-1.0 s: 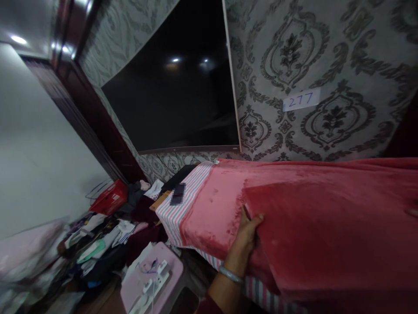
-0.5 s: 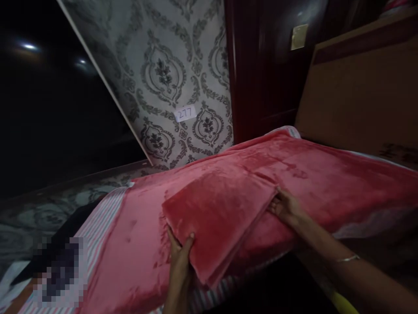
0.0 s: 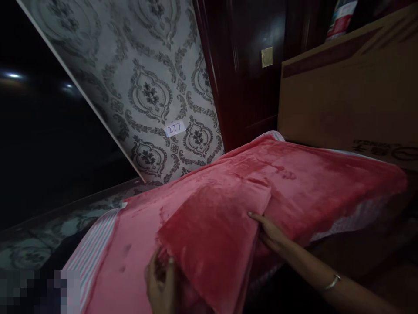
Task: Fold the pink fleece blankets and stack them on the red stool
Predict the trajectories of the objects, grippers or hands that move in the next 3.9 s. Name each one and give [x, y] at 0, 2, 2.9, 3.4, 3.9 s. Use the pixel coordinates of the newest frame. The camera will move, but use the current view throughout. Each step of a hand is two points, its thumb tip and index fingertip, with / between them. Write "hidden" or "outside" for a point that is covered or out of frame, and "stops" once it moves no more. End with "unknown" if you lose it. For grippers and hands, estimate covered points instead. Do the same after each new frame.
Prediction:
small folded pink fleece blanket: [212, 240] [237, 176] [228, 212] [232, 211] [239, 208]
right hand: [247, 213]/[244, 207] [253, 184]/[251, 163] [254, 175]/[255, 172] [267, 174]/[272, 165] [245, 181]/[249, 170]

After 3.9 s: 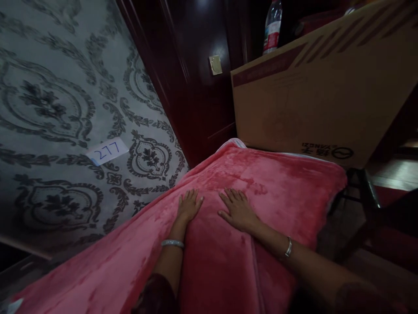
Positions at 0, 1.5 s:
small folded pink fleece blanket: [217, 253] [212, 287]
left hand: [202, 199]/[198, 191] outside/[159, 300]
right hand: [218, 212]/[220, 194] outside/[212, 287]

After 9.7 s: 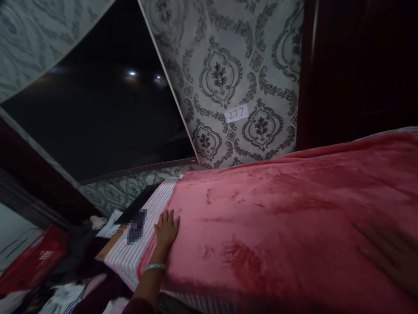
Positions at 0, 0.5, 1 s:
left hand: [176, 218]/[172, 211] [162, 217]/[156, 222] [159, 214]/[156, 219]

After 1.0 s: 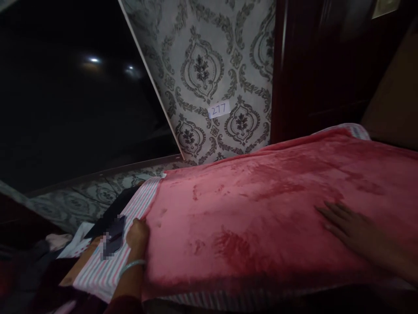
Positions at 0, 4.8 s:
left hand: [143, 220]/[138, 226] [212, 195]/[205, 190]
right hand: [325, 226]/[318, 212] [412, 218]/[409, 204]

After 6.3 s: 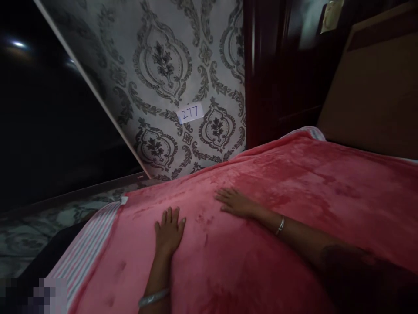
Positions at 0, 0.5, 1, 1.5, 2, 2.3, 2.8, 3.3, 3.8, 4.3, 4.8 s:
right hand: [220, 209]/[215, 197] [292, 169]/[291, 162] [315, 158]/[315, 152] [266, 174]/[263, 165] [251, 172]/[249, 164] [241, 213]/[227, 202] [307, 150]/[307, 145] [347, 162]/[348, 157] [415, 177]/outside [330, 206]/[319, 190] outside

